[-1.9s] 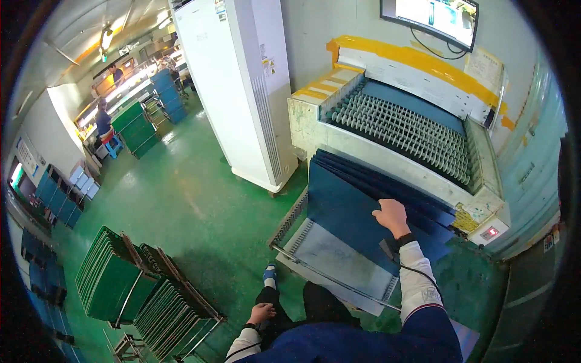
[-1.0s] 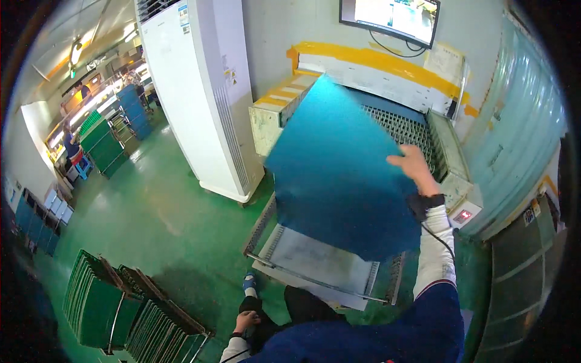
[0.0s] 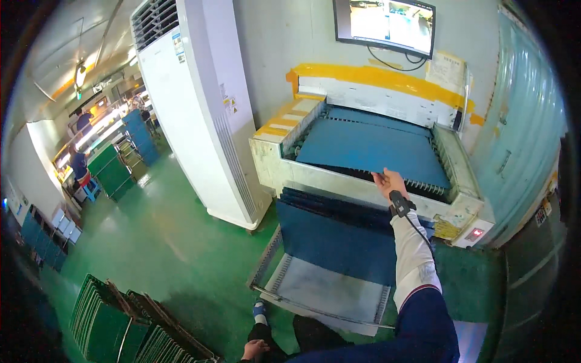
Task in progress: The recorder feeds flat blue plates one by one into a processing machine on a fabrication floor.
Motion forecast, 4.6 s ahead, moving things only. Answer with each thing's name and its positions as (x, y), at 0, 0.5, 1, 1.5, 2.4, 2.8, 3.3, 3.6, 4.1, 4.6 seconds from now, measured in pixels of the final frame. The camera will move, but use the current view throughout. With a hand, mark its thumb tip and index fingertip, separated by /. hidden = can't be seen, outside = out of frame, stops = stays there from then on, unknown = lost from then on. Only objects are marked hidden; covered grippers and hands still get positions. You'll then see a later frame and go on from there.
flat blue plate: (338, 243) (338, 243) (338, 243) (338, 243) (322, 259) (326, 255) (330, 252) (329, 245) (332, 245) (342, 243)
right hand: (384, 168)/(381, 168) (382, 167)/(376, 166) (374, 181)/(369, 183) (360, 237)/(360, 223) (353, 236)/(357, 228) (354, 229)/(358, 213) (355, 230)/(360, 219) (354, 231)/(358, 218) (349, 235)/(352, 226) (351, 231)/(355, 224)

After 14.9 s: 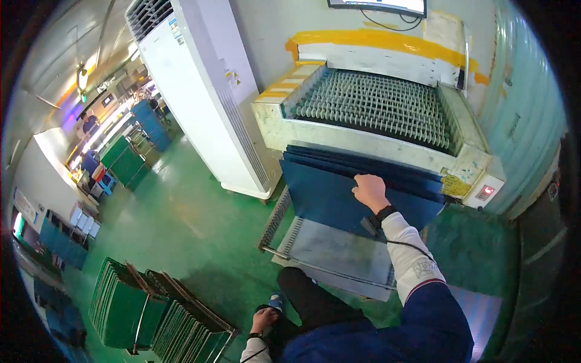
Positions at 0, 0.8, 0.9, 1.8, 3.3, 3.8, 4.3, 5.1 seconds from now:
flat blue plate: (350, 200) (365, 135) (365, 133) (377, 89) stops
left hand: (269, 308)/(272, 308) (274, 304)/(278, 306) (271, 305)/(275, 307) (274, 308)/(276, 308) (273, 310)/(276, 310) (276, 311)/(278, 311) (273, 303)/(275, 302) (249, 278)/(252, 280)
right hand: (355, 189)/(359, 184) (410, 116)/(408, 107) (411, 112)/(409, 103) (391, 107)/(389, 109) (384, 110)/(392, 102) (392, 107)/(399, 103) (389, 109)/(400, 109) (396, 111)/(401, 105)

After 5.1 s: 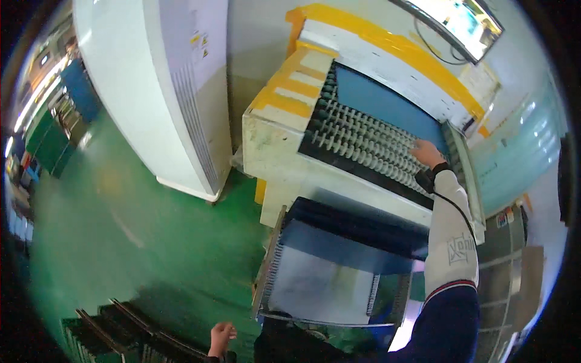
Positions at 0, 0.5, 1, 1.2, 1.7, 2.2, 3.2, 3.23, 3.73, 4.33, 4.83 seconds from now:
flat blue plate: (390, 107) (390, 107) (390, 107) (390, 107) (393, 106) (395, 103) (410, 102) (411, 102) (416, 100) (442, 120) (442, 120)
left hand: (228, 325)/(230, 326) (201, 266)/(201, 261) (315, 176)/(312, 159) (304, 137)/(303, 119) (285, 125)/(287, 108) (290, 126)/(292, 109) (290, 124)/(291, 106) (289, 123)/(290, 106) (289, 124)/(288, 108) (294, 121)/(291, 106) (300, 119)/(295, 105)
right hand: (410, 149)/(414, 142) (430, 188)/(433, 188) (438, 170)/(439, 171) (435, 158)/(437, 155) (422, 135)/(421, 132) (417, 143)/(417, 143) (419, 140)/(418, 142) (418, 140)/(418, 141) (417, 137)/(417, 139) (419, 133)/(420, 130) (391, 262)/(389, 250)

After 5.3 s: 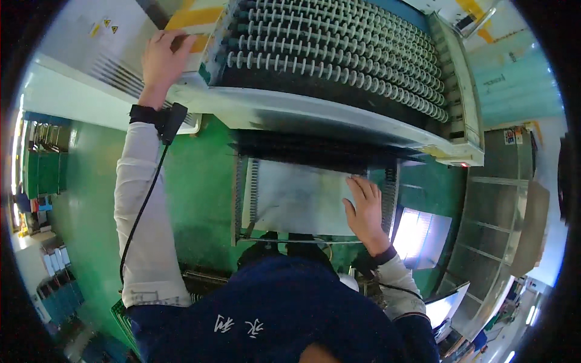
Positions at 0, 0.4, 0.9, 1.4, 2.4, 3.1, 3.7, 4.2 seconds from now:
flat blue plate: (313, 165) (313, 165) (309, 163) (352, 145) (346, 39) (347, 24) stops
right hand: (348, 201)/(350, 180) (348, 195)/(350, 178) (337, 180)/(343, 179) (441, 197)/(443, 192) (387, 97)/(385, 94) (381, 81)/(369, 85) (351, 179)/(352, 169) (352, 182)/(356, 180)

